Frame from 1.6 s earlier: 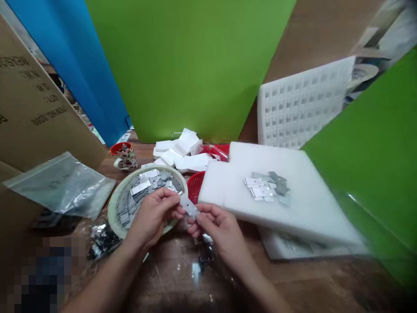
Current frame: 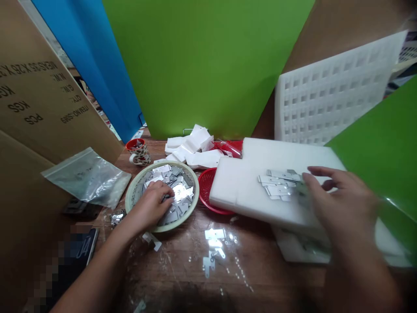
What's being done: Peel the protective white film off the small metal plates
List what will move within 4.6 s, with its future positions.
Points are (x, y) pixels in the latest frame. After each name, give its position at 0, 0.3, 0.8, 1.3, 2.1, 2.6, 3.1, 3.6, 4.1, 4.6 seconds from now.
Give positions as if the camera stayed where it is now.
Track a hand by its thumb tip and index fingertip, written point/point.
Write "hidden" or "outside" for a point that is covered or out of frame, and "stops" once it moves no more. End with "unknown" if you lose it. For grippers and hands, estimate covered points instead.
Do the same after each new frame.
small metal plate: hidden hidden hidden (196, 199) (280, 174) hidden hidden hidden hidden hidden
small metal plate: hidden hidden hidden (195, 206) (196, 200) (209, 216) (201, 222) (299, 178) hidden hidden
left hand: (173, 197)/(175, 198) (189, 199)/(192, 200) (180, 176)/(175, 177) (195, 194)/(191, 187) (199, 210)/(201, 205) (198, 212)/(207, 206) (189, 217)/(200, 213) (176, 197)/(180, 190) (181, 197)/(180, 194) (176, 215)/(180, 210)
right hand: (307, 172)/(306, 170) (281, 185)/(279, 182) (264, 197)/(260, 191) (203, 204)/(203, 204) (293, 178)/(293, 176) (237, 204)/(230, 197) (202, 233)/(202, 221) (310, 180)/(305, 179) (290, 193)/(284, 190) (254, 208)/(248, 205)

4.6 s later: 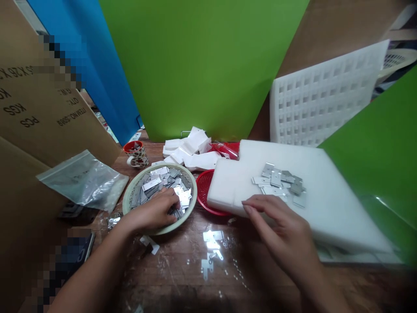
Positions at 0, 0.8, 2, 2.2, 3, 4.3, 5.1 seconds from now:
white foam slab: (289, 190) (286, 186) (248, 155) (233, 156) (246, 165) stops
left hand: (174, 217)/(178, 212) (177, 212)/(174, 215) (178, 210)/(174, 215) (178, 211)/(175, 215) (180, 201)/(176, 202) (202, 191)/(200, 188) (179, 202)/(178, 200)
right hand: (251, 209)/(245, 206) (253, 210)/(250, 183) (239, 185)/(230, 170) (226, 182)/(216, 169) (229, 190)/(226, 174) (221, 188)/(217, 182) (220, 175)/(218, 173)

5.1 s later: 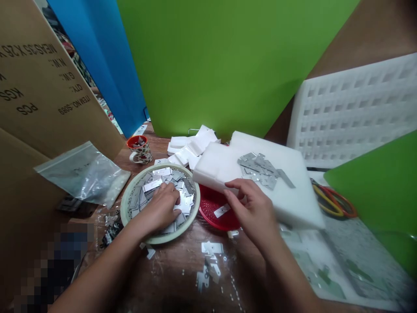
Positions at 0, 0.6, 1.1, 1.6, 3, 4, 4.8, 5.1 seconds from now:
small metal plate: hidden hidden hidden (195, 205) (186, 205) (221, 201) stops
small metal plate: hidden hidden hidden hidden hidden (181, 205) (194, 209) (196, 210)
left hand: (179, 209)/(179, 207) (174, 202)/(173, 203) (164, 224)/(165, 218) (168, 221)/(163, 222) (179, 198)/(175, 204) (178, 192)/(173, 195) (185, 206)/(182, 202) (186, 208)/(184, 202)
right hand: (229, 190)/(226, 185) (191, 210)/(186, 205) (183, 210)/(183, 213) (204, 202)/(206, 200) (194, 208)/(191, 207) (190, 218)/(187, 218) (210, 220)/(204, 208) (211, 218)/(209, 203)

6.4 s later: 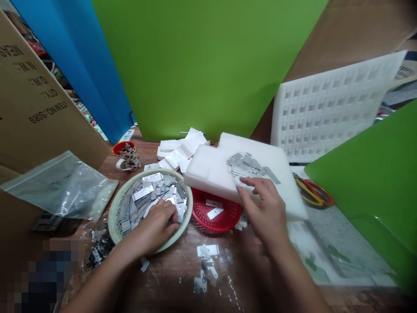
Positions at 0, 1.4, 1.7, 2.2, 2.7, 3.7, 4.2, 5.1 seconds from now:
small metal plate: hidden (188, 221) (192, 221) (203, 209) (251, 165) hidden hidden hidden
left hand: (178, 223)/(175, 224) (190, 226)/(186, 235) (189, 224)/(188, 235) (181, 213)/(183, 221) (158, 231)/(162, 231) unknown
right hand: (242, 187)/(240, 180) (197, 212)/(196, 211) (200, 212)/(199, 217) (215, 203)/(215, 204) (255, 165)/(258, 161) (226, 195)/(223, 190) (219, 205)/(214, 200) (190, 219)/(187, 206)

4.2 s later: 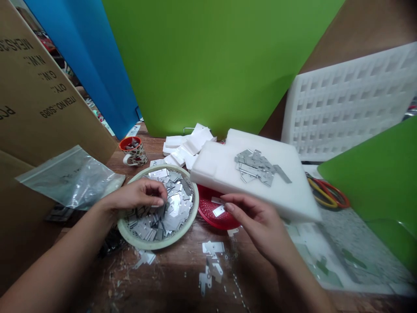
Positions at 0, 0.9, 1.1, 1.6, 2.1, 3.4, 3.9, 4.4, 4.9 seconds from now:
small metal plate: hidden (188, 205) (192, 208) (202, 208) (227, 190) hidden hidden hidden hidden
small metal plate: hidden hidden hidden (197, 217) (195, 213) (200, 215) (257, 161) hidden hidden
left hand: (165, 203)/(166, 201) (185, 205)/(184, 192) (189, 210)/(187, 194) (192, 210)/(190, 197) (191, 209)/(188, 197) (195, 212)/(189, 202) (176, 202)/(175, 193) (169, 226)/(175, 221) (175, 219)/(171, 221)
right hand: (228, 203)/(222, 198) (197, 216)/(194, 203) (202, 217)/(196, 207) (212, 206)/(208, 222) (239, 189)/(236, 199) (218, 222)/(215, 223) (268, 161)/(267, 163) (248, 182)/(245, 180) (225, 202)/(219, 198)

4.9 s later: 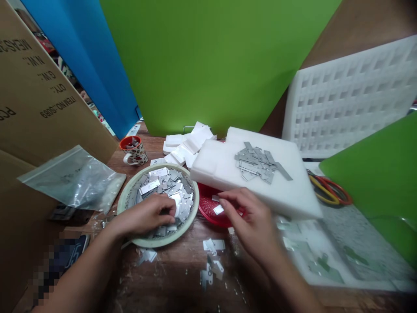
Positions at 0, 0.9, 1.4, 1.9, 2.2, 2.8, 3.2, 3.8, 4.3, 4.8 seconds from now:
small metal plate: hidden (193, 194) (192, 192) (193, 210) (211, 191) hidden hidden hidden hidden hidden
small metal plate: hidden (176, 202) (174, 211) (181, 215) (183, 215) (190, 211) (197, 209) (256, 155) hidden hidden
left hand: (176, 217)/(172, 219) (178, 194)/(172, 185) (172, 192)/(181, 188) (174, 200)/(188, 186) (180, 204)/(190, 188) (180, 191)/(195, 182) (192, 194)/(200, 182) (178, 204)/(180, 204) (180, 215)/(179, 218) (167, 196)/(160, 203)
right hand: (225, 199)/(219, 196) (196, 200)/(197, 199) (203, 203)/(199, 200) (209, 210)/(202, 203) (229, 194)/(224, 188) (228, 192)/(222, 191) (203, 205)/(206, 213) (262, 159)/(260, 159) (196, 201)/(196, 203) (184, 206)/(190, 200)

